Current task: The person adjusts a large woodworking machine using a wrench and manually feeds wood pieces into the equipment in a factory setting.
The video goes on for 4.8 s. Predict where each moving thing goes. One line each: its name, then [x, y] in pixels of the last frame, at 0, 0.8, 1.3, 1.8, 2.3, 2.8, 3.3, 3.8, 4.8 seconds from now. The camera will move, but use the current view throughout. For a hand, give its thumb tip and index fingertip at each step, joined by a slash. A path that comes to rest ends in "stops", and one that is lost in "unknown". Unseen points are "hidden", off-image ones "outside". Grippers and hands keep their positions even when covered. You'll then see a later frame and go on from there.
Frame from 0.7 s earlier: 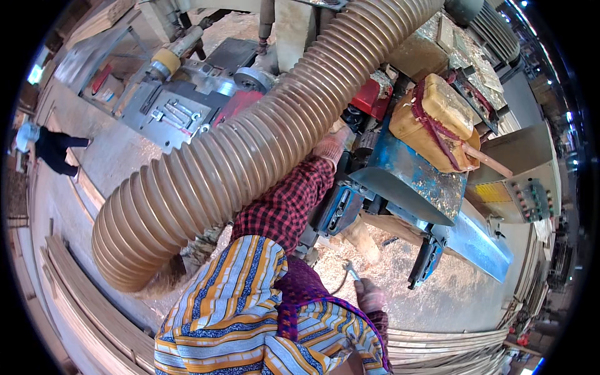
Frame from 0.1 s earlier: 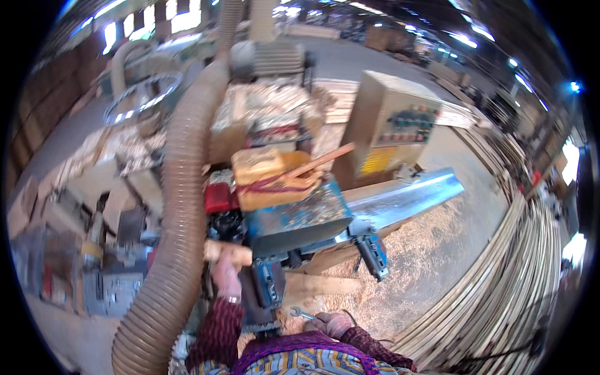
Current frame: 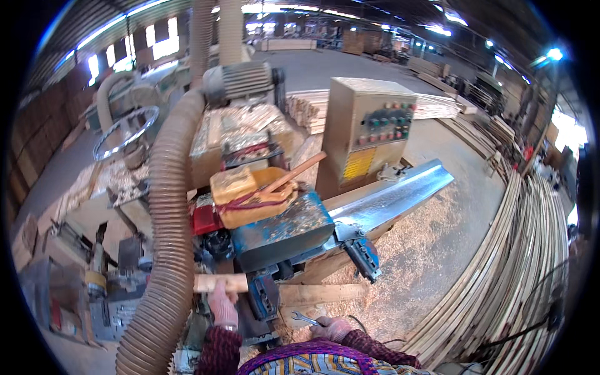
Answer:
silver open-end wrench: [307, 320] [330, 320] [360, 280] [350, 218] [363, 209] [335, 219] hidden hidden [333, 209]
short wooden block: [220, 283] [310, 308] [348, 272] [346, 217] [346, 219] [326, 225] hidden hidden [321, 227]
left hand: [221, 280]/[226, 286] [315, 311]/[316, 312] [352, 296]/[351, 293] [339, 297]/[332, 299] [342, 301]/[337, 303] [341, 300]/[335, 302] [329, 288]/[322, 291] [334, 297]/[328, 299] [323, 311]/[327, 311]
right hand: [314, 330]/[317, 325] [336, 334]/[340, 310] [366, 285]/[365, 265] [361, 219]/[357, 213] [366, 218]/[362, 208] [344, 225]/[338, 212] [343, 219]/[338, 206] [341, 211]/[340, 209] [332, 218]/[335, 221]

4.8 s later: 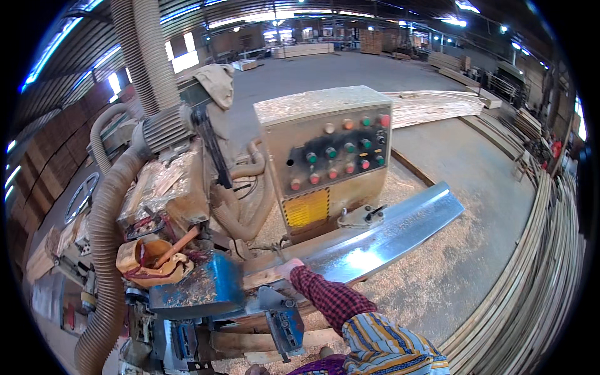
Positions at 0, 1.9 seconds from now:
left hand: [252, 360]/[257, 361] [241, 349]/[241, 348]

